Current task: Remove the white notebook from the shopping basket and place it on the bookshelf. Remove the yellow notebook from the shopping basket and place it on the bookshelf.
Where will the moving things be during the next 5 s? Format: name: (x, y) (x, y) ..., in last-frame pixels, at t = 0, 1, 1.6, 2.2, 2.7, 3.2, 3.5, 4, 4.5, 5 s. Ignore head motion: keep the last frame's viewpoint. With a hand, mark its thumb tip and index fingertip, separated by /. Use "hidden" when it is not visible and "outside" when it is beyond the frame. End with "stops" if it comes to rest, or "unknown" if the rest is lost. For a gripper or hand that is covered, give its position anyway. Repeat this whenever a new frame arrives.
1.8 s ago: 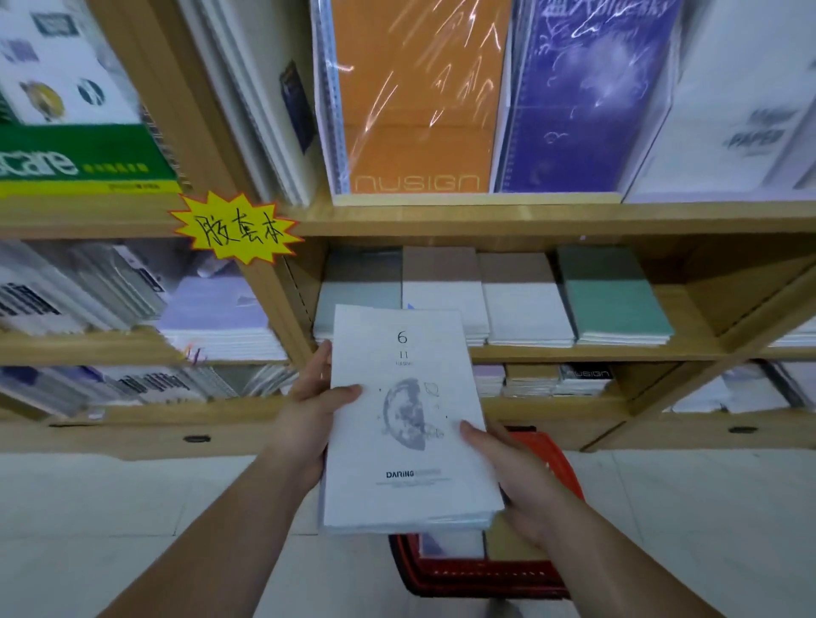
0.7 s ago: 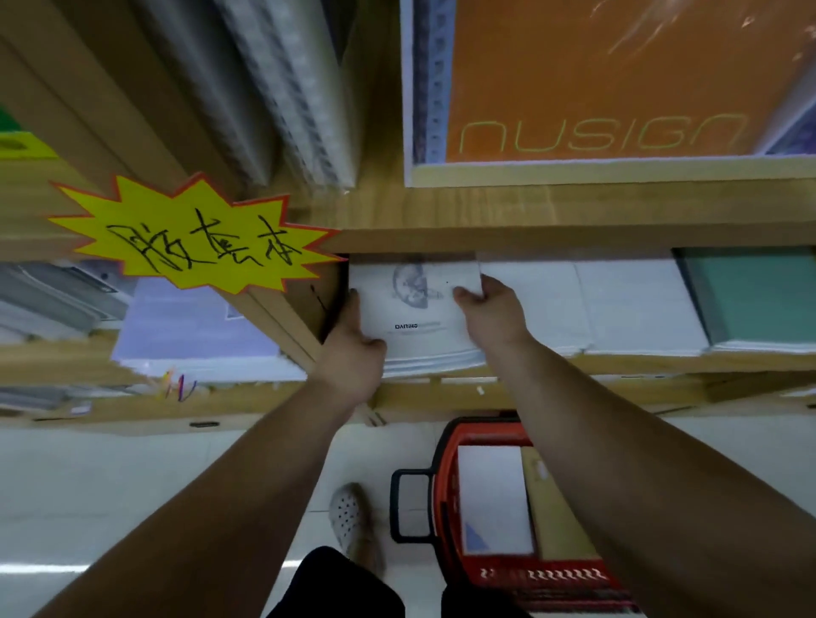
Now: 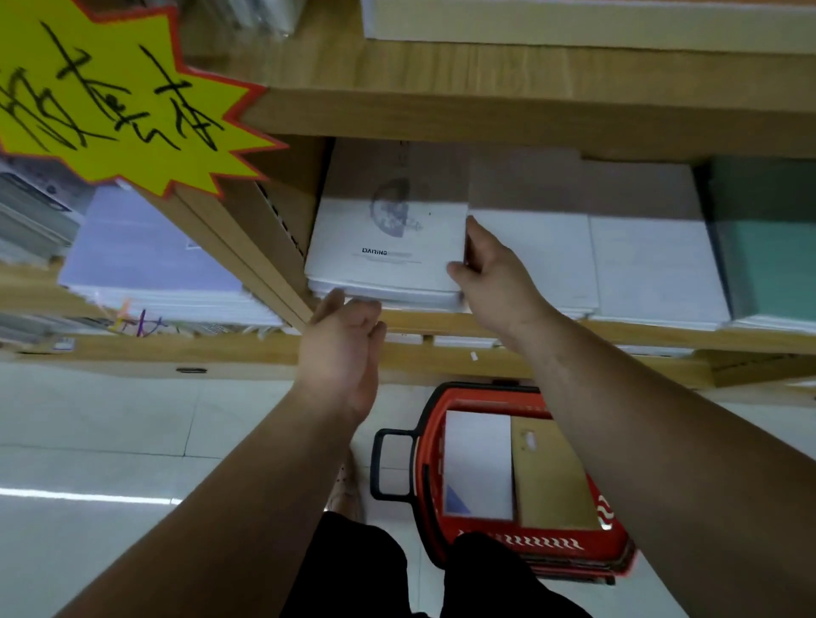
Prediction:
yellow notebook: (552, 474) (552, 474) (552, 474) (552, 474) (552, 474) (541, 472) (543, 471) (545, 470) (522, 470) (479, 461)
left hand: (374, 314)/(366, 292) (413, 356)/(402, 344) (524, 459)/(518, 443) (542, 478)/(528, 450) (541, 486)/(528, 462) (548, 493)/(521, 458) (546, 485)/(524, 454) (537, 475)/(518, 449) (507, 477)/(492, 444) (465, 472)/(447, 442)
right hand: (450, 266)/(456, 220) (560, 321)/(550, 304) (607, 478)/(605, 461) (573, 479)/(572, 464) (560, 482)/(564, 453) (566, 487)/(573, 454) (563, 489)/(571, 452) (566, 482)/(579, 457) (544, 477)/(565, 458) (502, 479)/(521, 449)

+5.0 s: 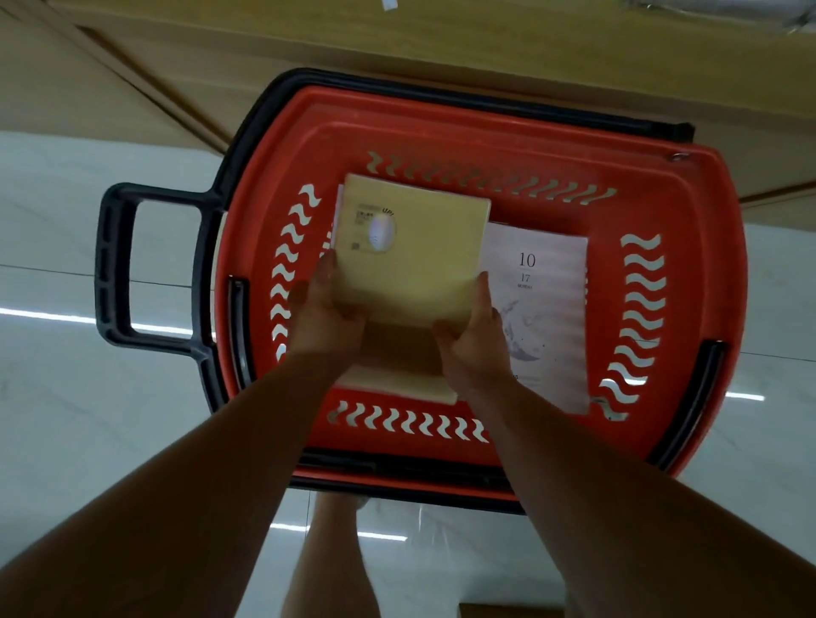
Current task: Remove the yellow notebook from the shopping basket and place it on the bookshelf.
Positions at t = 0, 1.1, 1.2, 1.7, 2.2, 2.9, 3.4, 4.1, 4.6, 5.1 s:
yellow notebook: (403, 291) (412, 296) (414, 295) (517, 428) hidden hidden hidden hidden hidden hidden
left hand: (361, 305)/(329, 245) (375, 314)/(342, 243) (374, 316)/(343, 242) (455, 577)/(292, 211) unknown
right hand: (435, 323)/(483, 272) (463, 314)/(480, 267) (462, 310)/(484, 267) (601, 372)/(610, 289) unknown

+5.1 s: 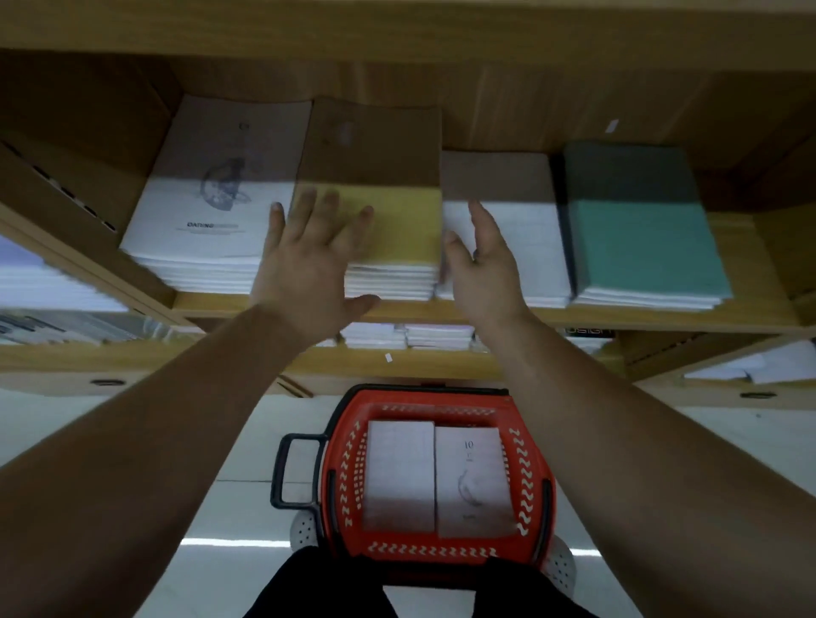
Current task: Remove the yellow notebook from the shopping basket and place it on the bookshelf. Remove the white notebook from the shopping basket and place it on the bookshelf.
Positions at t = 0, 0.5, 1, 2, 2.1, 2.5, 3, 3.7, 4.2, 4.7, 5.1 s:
white notebook with crescent moon cover: (473, 482) (473, 482) (473, 482) (473, 476) (473, 474) (423, 474) (402, 471) (404, 467) (413, 468) (442, 479) (513, 518)
left hand: (377, 296)/(363, 209) (446, 484)/(433, 439) (462, 511)/(449, 483) (461, 489)/(441, 459) (460, 489)/(446, 456) (399, 493)/(388, 456) (385, 473)/(368, 464) (385, 468)/(372, 437) (405, 475)/(393, 435) (418, 475)/(406, 422) (447, 502)/(422, 413)
right hand: (451, 233)/(474, 201) (496, 455)/(501, 426) (476, 490)/(483, 478) (480, 490)/(498, 474) (481, 487)/(492, 475) (440, 474)/(467, 457) (419, 477)/(442, 449) (422, 474)/(440, 445) (429, 465)/(433, 451) (466, 460)/(471, 431) (553, 482)/(556, 405)

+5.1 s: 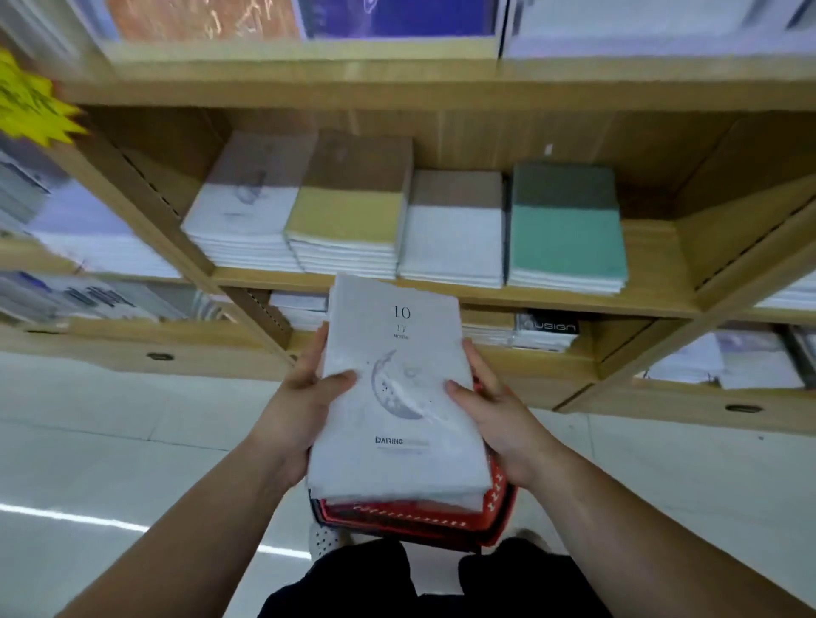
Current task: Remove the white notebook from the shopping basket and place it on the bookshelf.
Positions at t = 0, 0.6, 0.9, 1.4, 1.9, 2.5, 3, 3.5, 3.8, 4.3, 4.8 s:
white notebook with crescent moon cover: (398, 389) (477, 206) (458, 203) (457, 196) (507, 201) (569, 214) (564, 212) (564, 214) (563, 220) (563, 220) hidden
left hand: (356, 374)/(347, 320) (429, 202)/(438, 184) (429, 235)/(416, 191) (432, 255)/(409, 195) (484, 240)/(482, 183) (523, 261)/(515, 217) (521, 266)/(523, 215) (518, 281)/(527, 227) (519, 300)/(521, 243) (416, 453)/(398, 417) (435, 473)/(426, 442)
right hand: (444, 386)/(459, 340) (519, 206)/(528, 187) (493, 208)/(500, 213) (452, 240)/(490, 192) (545, 213)/(539, 187) (593, 234)/(609, 200) (581, 230)/(597, 211) (601, 232)/(601, 215) (632, 231)/(630, 229) (471, 402)/(481, 380) (456, 465)/(471, 446)

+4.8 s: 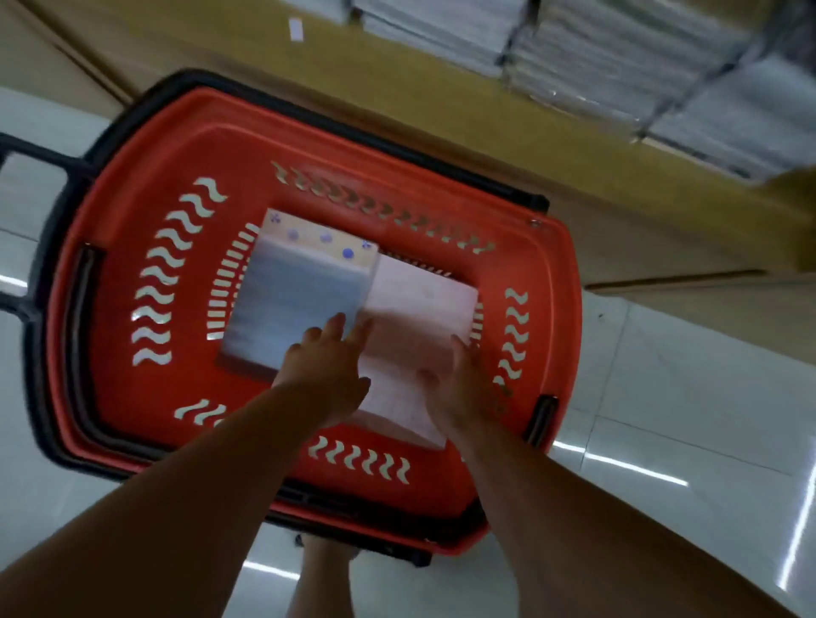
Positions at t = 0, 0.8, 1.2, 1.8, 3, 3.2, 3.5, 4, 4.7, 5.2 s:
white grid-cover notebook: (408, 347) (410, 349) (414, 359) (341, 314) (310, 300) (307, 301) (228, 312) hidden hidden hidden
left hand: (373, 374)/(369, 310) (383, 350)/(358, 292) (388, 353)/(369, 290) (305, 323)/(302, 249) (272, 307)/(260, 233) (272, 305)/(253, 226) (166, 316)/(62, 166) unknown
right hand: (418, 366)/(454, 333) (415, 355)/(461, 327) (435, 350)/(463, 332) (374, 318)/(416, 315) (330, 318)/(380, 281) (331, 319)/(354, 292) (275, 324)/(329, 284) unknown

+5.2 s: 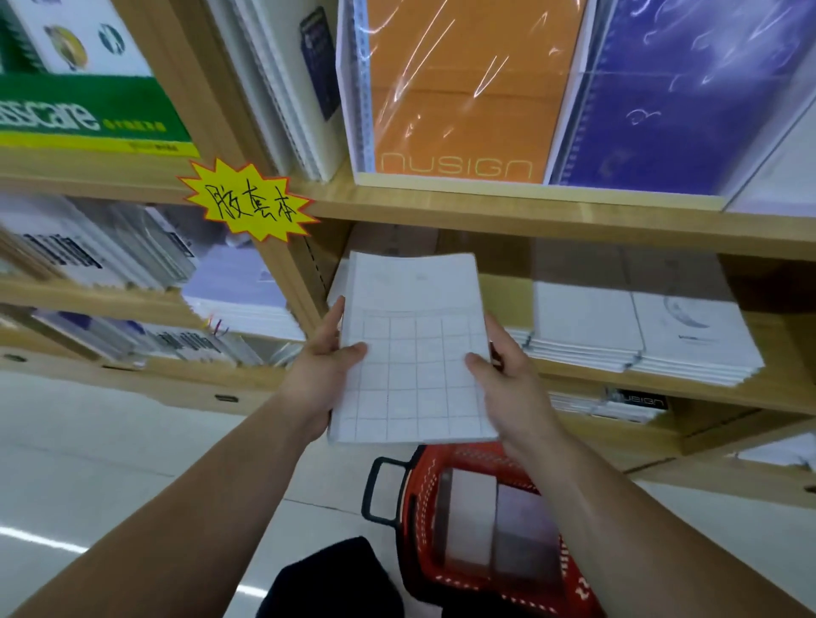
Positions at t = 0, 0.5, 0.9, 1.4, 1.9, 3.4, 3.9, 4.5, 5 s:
white notebook bundle with globe cover: (385, 241) hidden hidden hidden hidden (385, 258) (386, 261) (421, 299) (586, 282)
white grid-cover notebook: (413, 349) (392, 281) (387, 276) (382, 259) (388, 260) (482, 277) (481, 277) (503, 274) (503, 274)
left hand: (364, 350)/(350, 302) (358, 261)/(354, 233) (382, 329)/(383, 269) (371, 303)/(383, 254) (380, 301)/(392, 263) (408, 289)/(410, 266) (394, 307)/(398, 265) (440, 334)/(445, 306) (580, 349)/(605, 307)
right hand: (469, 358)/(473, 312) (430, 272)/(438, 266) (426, 277)/(428, 264) (413, 273)/(412, 263) (419, 277)/(423, 269) (492, 295)/(511, 276) (465, 297)/(482, 274) (468, 286)/(461, 284) (636, 319)/(638, 281)

